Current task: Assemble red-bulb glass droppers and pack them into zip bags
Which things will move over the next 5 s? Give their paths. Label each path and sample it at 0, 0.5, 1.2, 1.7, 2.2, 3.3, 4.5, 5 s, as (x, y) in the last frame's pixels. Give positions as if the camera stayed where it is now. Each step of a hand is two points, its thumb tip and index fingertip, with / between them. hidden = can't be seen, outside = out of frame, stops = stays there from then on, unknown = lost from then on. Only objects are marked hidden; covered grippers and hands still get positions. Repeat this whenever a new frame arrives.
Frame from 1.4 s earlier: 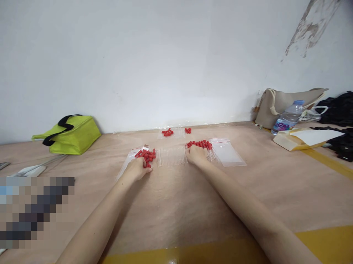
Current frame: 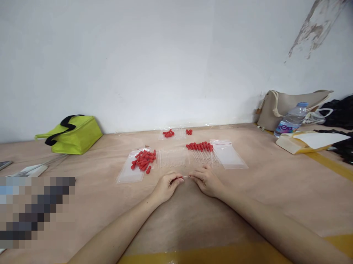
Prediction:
red rubber bulb: (179, 178) (179, 183) (177, 179) (199, 139) hidden hidden hidden hidden
glass dropper tube: (188, 177) (187, 181) (186, 179) (205, 146) hidden hidden hidden hidden
red rubber bulb: hidden hidden hidden hidden (172, 180) (177, 174) (179, 180) (178, 176)
glass dropper tube: hidden hidden hidden hidden hidden (192, 168) (187, 179) (186, 176)
left hand: (182, 178)/(184, 181) (184, 184)/(184, 185) (184, 182)/(183, 182) (182, 180)/(182, 175) (182, 181)/(182, 178) (179, 175)/(181, 172) (182, 181)/(182, 184) (180, 177)/(182, 174)
right hand: (193, 176)/(188, 177) (194, 180)/(190, 182) (191, 178)/(187, 178) (204, 148)/(203, 151) (197, 150)/(198, 151) (199, 171)/(193, 169) (192, 179)/(187, 180) (190, 176)/(189, 177)

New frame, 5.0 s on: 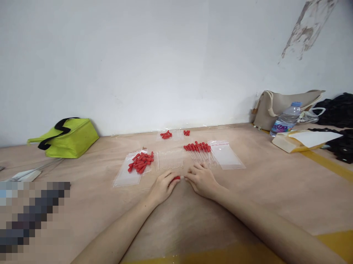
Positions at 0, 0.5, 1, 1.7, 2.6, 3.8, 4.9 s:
red rubber bulb: (176, 178) (202, 141) hidden hidden hidden hidden hidden
glass dropper tube: (184, 177) (206, 148) hidden hidden hidden hidden hidden
red rubber bulb: hidden hidden hidden hidden (177, 173) (177, 182) hidden
glass dropper tube: hidden hidden hidden hidden (187, 173) (186, 180) hidden
left hand: (178, 180)/(180, 176) (176, 180)/(177, 178) (166, 170)/(166, 171) (142, 165)/(140, 167) (177, 176)/(180, 176) (180, 184)/(182, 185) (179, 181)/(179, 171)
right hand: (188, 178)/(187, 179) (205, 148)/(204, 149) (190, 154)/(192, 156) (181, 155)/(185, 156) (194, 177)/(189, 176) (195, 181)/(187, 182) (200, 158)/(199, 160)

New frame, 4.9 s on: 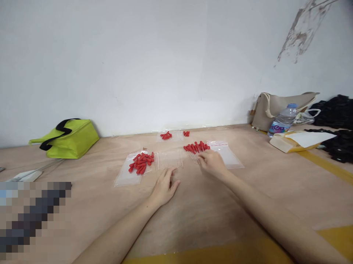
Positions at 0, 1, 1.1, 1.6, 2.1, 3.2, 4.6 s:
red rubber bulb: hidden hidden hidden hidden (182, 178) (179, 178) (181, 167)
glass dropper tube: hidden hidden hidden (184, 151) (195, 165) (187, 177) (190, 170)
left hand: (179, 181)/(179, 170) (153, 162)/(154, 161) (150, 161)/(151, 158) (150, 160)/(152, 161) (177, 182)/(182, 184) (180, 179)/(184, 180) (178, 181)/(177, 170)
right hand: (200, 158)/(199, 160) (182, 156)/(183, 153) (182, 157)/(183, 153) (185, 155)/(184, 153) (200, 169)/(195, 167) (192, 179)/(187, 178) (194, 171)/(193, 172)

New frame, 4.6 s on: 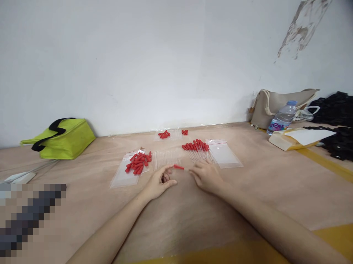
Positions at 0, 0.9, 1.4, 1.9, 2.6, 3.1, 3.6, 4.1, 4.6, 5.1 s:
red rubber bulb: (179, 167) (189, 144) hidden hidden hidden hidden hidden hidden hidden hidden
pile of red rubber bulbs: (139, 162) (139, 162) (139, 162) (144, 160) (160, 157) (160, 155) (160, 155) (156, 159) stops
red rubber bulb: hidden hidden hidden hidden hidden hidden hidden (172, 163) (174, 175) (174, 176)
glass dropper tube: hidden hidden hidden (190, 161) (193, 163) (194, 161) (192, 160) (192, 162) (184, 171) (182, 175)
left hand: (176, 182)/(175, 170) (176, 183)/(177, 180) (163, 168)/(162, 168) (144, 157)/(144, 152) (160, 154)/(159, 151) (166, 155)/(160, 156) (165, 155)/(163, 156) (171, 166)/(171, 167) (175, 176)/(178, 174) (175, 178)/(176, 179)
right hand: (193, 171)/(192, 172) (188, 152)/(189, 153) (182, 158)/(183, 155) (192, 170)/(192, 164) (197, 171)/(193, 164) (198, 169)/(197, 164) (198, 168)/(194, 161) (194, 164)/(193, 165) (189, 171)/(186, 172) (188, 175)/(183, 176)

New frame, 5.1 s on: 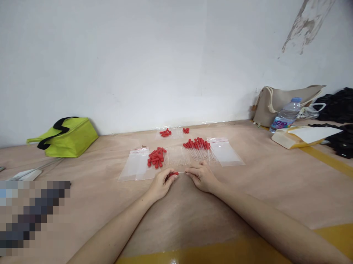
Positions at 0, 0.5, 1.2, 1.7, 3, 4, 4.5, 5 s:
red rubber bulb: (175, 174) (174, 178) (173, 177) (193, 143) hidden hidden hidden hidden
glass dropper tube: (183, 172) (183, 176) (183, 177) (197, 149) hidden hidden hidden hidden
red rubber bulb: hidden hidden hidden hidden hidden (166, 161) (171, 173) (171, 173)
glass dropper tube: hidden hidden hidden hidden hidden (186, 164) (181, 169) (180, 171)
left hand: (176, 176)/(178, 176) (179, 179)/(179, 180) (179, 180)/(178, 172) (179, 180)/(179, 176) (172, 173)/(173, 172) (163, 156)/(161, 156) (177, 176)/(176, 174) (175, 174)/(174, 176)
right hand: (189, 173)/(184, 174) (190, 176)/(187, 178) (186, 177)/(187, 177) (198, 148)/(198, 148) (186, 155)/(189, 157) (192, 167)/(190, 168) (191, 170)/(185, 170) (190, 172)/(184, 172)

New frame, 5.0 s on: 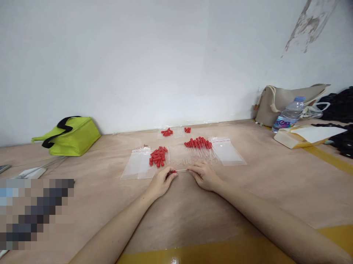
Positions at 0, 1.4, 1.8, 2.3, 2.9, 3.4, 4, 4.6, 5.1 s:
red rubber bulb: (173, 172) (177, 178) (175, 179) (175, 179) (193, 145) hidden hidden hidden hidden
glass dropper tube: (182, 170) (185, 174) (185, 177) (185, 178) (196, 151) hidden hidden hidden hidden
red rubber bulb: hidden hidden hidden hidden hidden hidden hidden (152, 159) (174, 174)
left hand: (176, 173)/(176, 175) (180, 178)/(181, 180) (180, 180)/(180, 180) (182, 181)/(180, 181) (176, 176)/(177, 175) (177, 176)/(177, 175) (177, 176)/(178, 176) (154, 160)/(153, 159) (169, 175)/(171, 174)
right hand: (191, 171)/(186, 171) (193, 171)/(190, 173) (191, 176)/(192, 181) (188, 177)/(189, 181) (192, 150)/(194, 155) (190, 151)/(194, 155) (187, 155)/(191, 156) (199, 164)/(201, 166) (201, 166)/(201, 166)

